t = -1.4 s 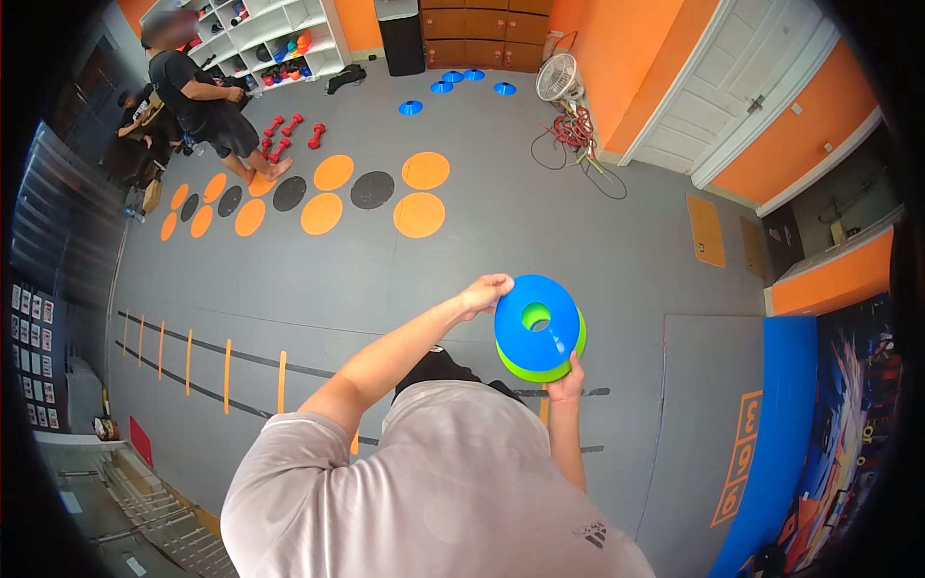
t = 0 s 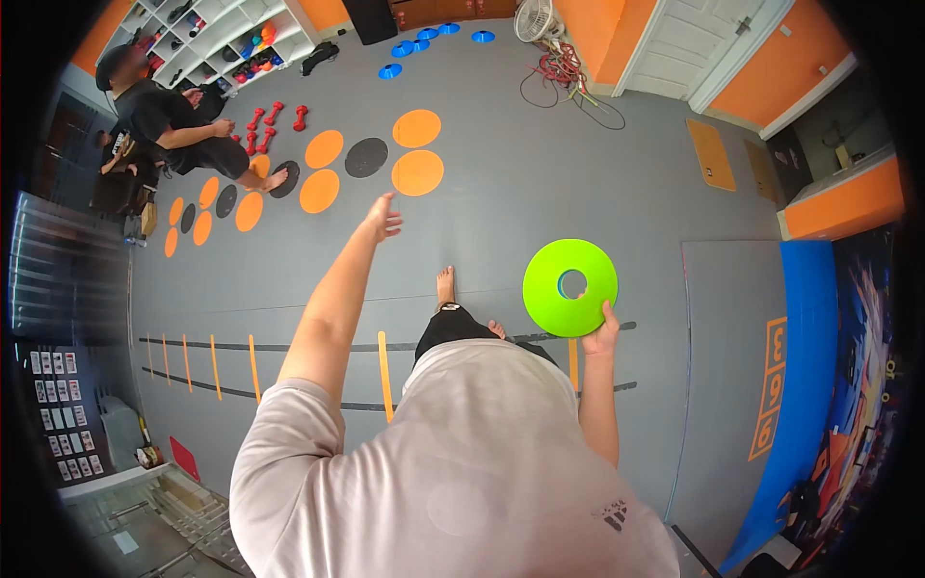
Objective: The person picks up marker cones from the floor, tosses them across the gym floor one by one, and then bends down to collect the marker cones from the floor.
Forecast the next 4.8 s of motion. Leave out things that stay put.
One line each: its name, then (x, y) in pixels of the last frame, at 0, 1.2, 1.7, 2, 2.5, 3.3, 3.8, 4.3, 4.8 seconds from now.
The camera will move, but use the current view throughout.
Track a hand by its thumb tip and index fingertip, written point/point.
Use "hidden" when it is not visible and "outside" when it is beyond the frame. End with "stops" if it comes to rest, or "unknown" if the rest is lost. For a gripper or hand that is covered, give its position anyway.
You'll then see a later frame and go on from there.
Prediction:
stack of green and blue marker cones: (569, 288) (403, 249) (337, 291) (333, 318) (355, 300) (377, 253) (379, 275) (390, 253) (366, 271)
green marker cone: hidden hidden (421, 260) (414, 111) (507, 24) stops
green marker cone: hidden hidden hidden hidden hidden (414, 122) (412, 23) (415, 16) (415, 16)
left hand: (393, 192)/(391, 201) (365, 267)/(386, 247) (320, 312)/(330, 292) (316, 339)/(324, 321) (341, 319)/(346, 301) (352, 266)/(369, 253) (364, 289)/(366, 273) (377, 266)/(375, 254) (334, 288)/(359, 262)
right hand: (607, 300)/(594, 286) (423, 199)/(423, 195) (355, 203)/(360, 210) (446, 126)/(445, 135) (382, 204)/(383, 214) (427, 79)/(430, 77) (431, 50)/(433, 53) (391, 220)/(390, 216) (365, 155)/(355, 160)

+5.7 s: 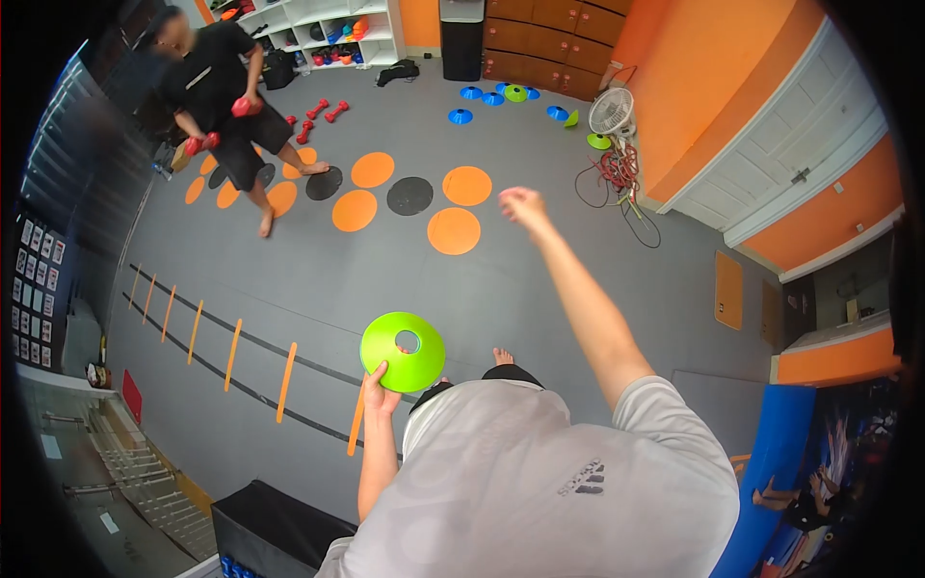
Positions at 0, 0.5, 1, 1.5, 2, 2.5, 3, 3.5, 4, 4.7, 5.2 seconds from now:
stack of green and blue marker cones: (402, 351) (424, 336) (417, 340) (416, 339) (438, 316) (426, 313) (418, 326) (433, 310) (411, 319) (351, 340) (376, 318)
green marker cone: hidden hidden (481, 244) (601, 135) (628, 146) stops
green marker cone: hidden hidden hidden hidden hidden (489, 291) (545, 150) (579, 125) stops
green marker cone: hidden hidden hidden hidden hidden hidden hidden (445, 308) (446, 293) (466, 100) (543, 91)
left hand: (385, 363)/(392, 347) (407, 345)/(412, 330) (392, 347)/(406, 334) (392, 347)/(408, 331) (422, 326)/(424, 309) (409, 309)/(425, 299) (396, 324)/(415, 314) (423, 316)/(426, 303) (406, 312)/(415, 301) (325, 342)/(346, 332) (359, 320)/(373, 312)
right hand: (504, 198)/(500, 196) (440, 306)/(443, 289) (505, 201)/(504, 198) (561, 192)/(553, 192) (476, 280)/(474, 279) (497, 245)/(477, 237) (525, 187)/(525, 192) (465, 279)/(462, 279) (473, 259)/(470, 260) (493, 179)/(492, 187) (485, 184)/(480, 190)

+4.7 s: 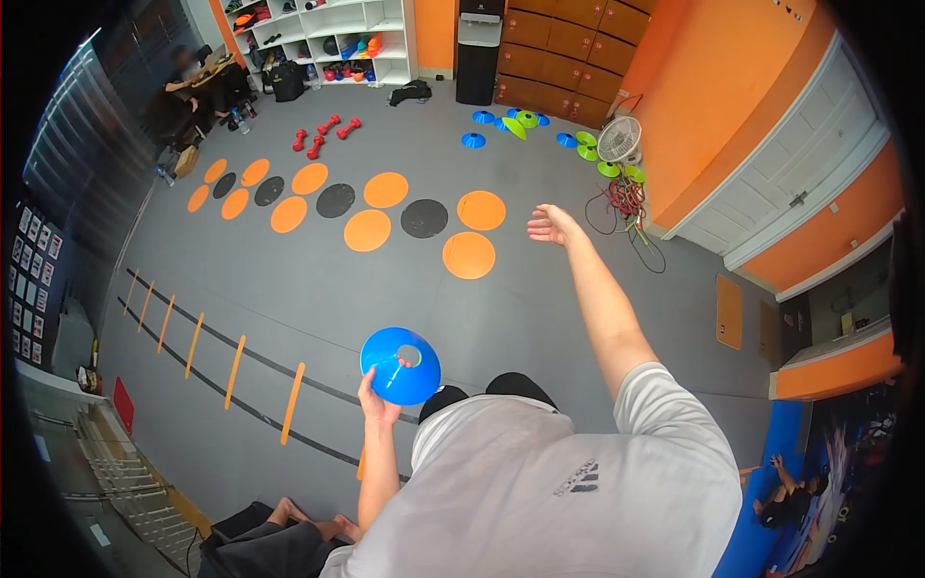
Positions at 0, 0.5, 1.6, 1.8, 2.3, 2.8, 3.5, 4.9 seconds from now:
stack of green and blue marker cones: (400, 366) (423, 343) (534, 154) (526, 123) (539, 103) (530, 78) (534, 66) (544, 126)
green marker cone: (515, 127) (539, 163) stops
blue marker cone: hidden hidden (560, 131) (545, 104) (570, 136) stops
blue marker cone: hidden hidden hidden hidden hidden (560, 97) (507, 140) (507, 140)
left hand: (372, 367)/(393, 357) (407, 344)/(418, 336) (524, 142)/(530, 150) (518, 115)/(525, 121) (539, 97)/(535, 106) (527, 71)/(528, 80) (530, 63)/(534, 68) (547, 123)/(546, 129)
right hand: (538, 207)/(534, 214) (528, 211)/(522, 217) (583, 135)/(579, 137) (574, 152)/(572, 160) (560, 107)/(553, 119) (571, 89)/(566, 90) (578, 131)/(577, 133) (565, 155)/(566, 157)

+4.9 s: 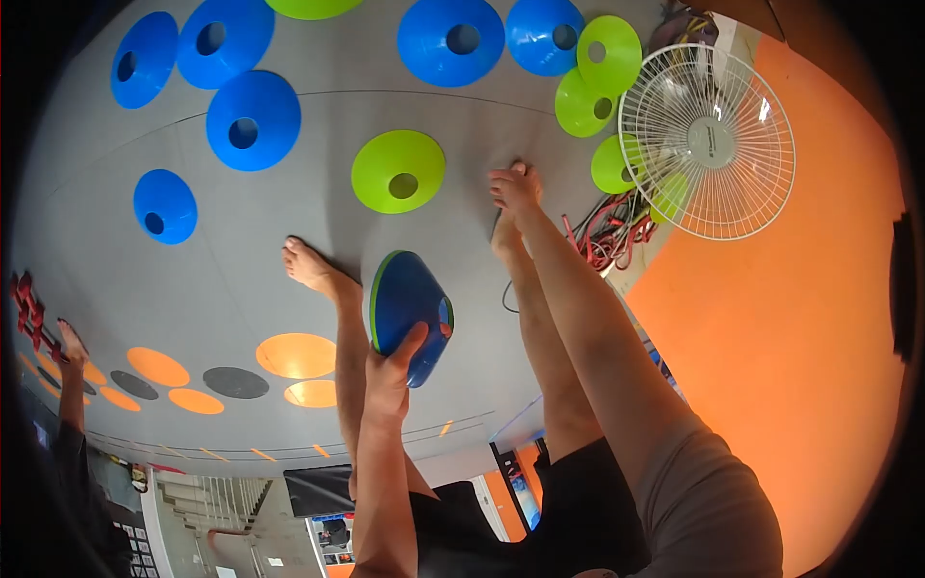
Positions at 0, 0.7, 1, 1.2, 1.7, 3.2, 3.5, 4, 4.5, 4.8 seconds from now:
stack of green and blue marker cones: (409, 318) (503, 289) (489, 298) (501, 294) (534, 304) (372, 511) outside outside outside outside
green marker cone: (608, 55) (612, 63) (456, 83) (306, 207) stops
green marker cone: (671, 197) (671, 197) (671, 197) (671, 197) (676, 201) (349, 105) stops
blue marker cone: hidden hidden hidden hidden hidden (411, 505) (422, 572) outside outside outside
left hand: (424, 326)/(417, 312) (523, 308)/(516, 306) (509, 320)/(504, 325) (519, 310)/(508, 316) (549, 310)/(533, 315) (389, 537)/(384, 494) outside/(395, 568) outside outside outside
right hand: (499, 173)/(501, 167) (595, 68)/(611, 64) (521, 99)/(519, 81) (475, 128)/(478, 121) (618, 210)/(618, 203) (447, 498)/(447, 467) (457, 562)/(453, 559) outside outside outside

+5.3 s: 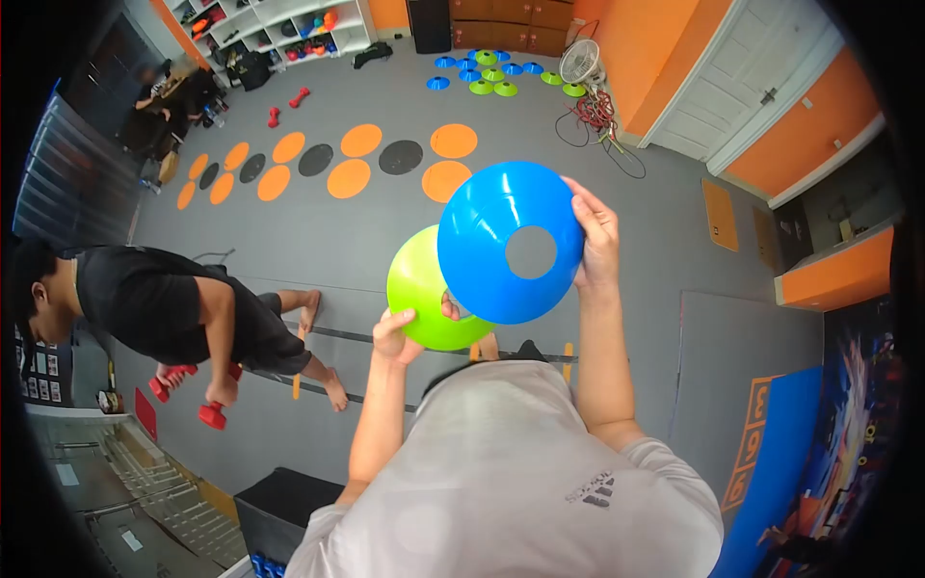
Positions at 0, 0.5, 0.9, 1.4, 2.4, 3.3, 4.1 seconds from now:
stack of green and blue marker cones: (429, 293) (382, 514) (375, 520) (398, 512) (493, 306) (497, 101) (498, 44)
blue marker cone: (512, 243) (416, 518) (492, 474) (508, 225) (585, 136) stops
green marker cone: hidden hidden hidden hidden (559, 296) (570, 112) (570, 112)
left hand: (412, 311)/(441, 284) (355, 527)/(371, 501) (345, 530)/(364, 508) (364, 520)/(387, 500) (484, 305)/(493, 300) (488, 101)/(487, 102) (492, 39)/(497, 44)
right hand: (576, 196)/(559, 178) (429, 501)/(415, 465) (497, 447)/(479, 413) (619, 306)/(613, 298) (584, 252)/(574, 246) (536, 101)/(531, 110) (562, 76)/(561, 86)

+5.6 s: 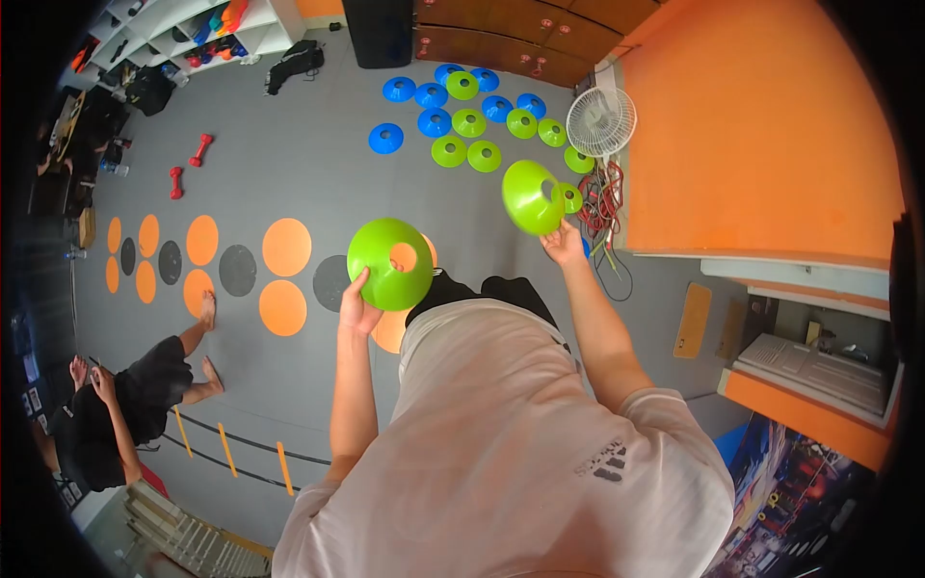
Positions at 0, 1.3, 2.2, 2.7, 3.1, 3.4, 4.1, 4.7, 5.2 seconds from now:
green marker cone: (533, 198) (566, 164) stops
green marker cone: hidden (427, 194) (344, 162) stops
blue marker cone: hidden (333, 264) (460, 137) (533, 46) (561, 34) (554, 32) (467, 8) stops
left hand: (365, 267)/(386, 259) (310, 279)/(321, 265) (424, 177)/(421, 175) (489, 112)/(484, 115) (561, 0)/outside outside outside outside outside
right hand: (559, 217)/(551, 213) (470, 188)/(460, 185) (502, 153)/(495, 158) (519, 102)/(506, 101) (547, 118)/(545, 113) (573, 157)/(570, 165) (533, 197)/(531, 203) (533, 223)/(533, 229) (537, 215)/(538, 219)

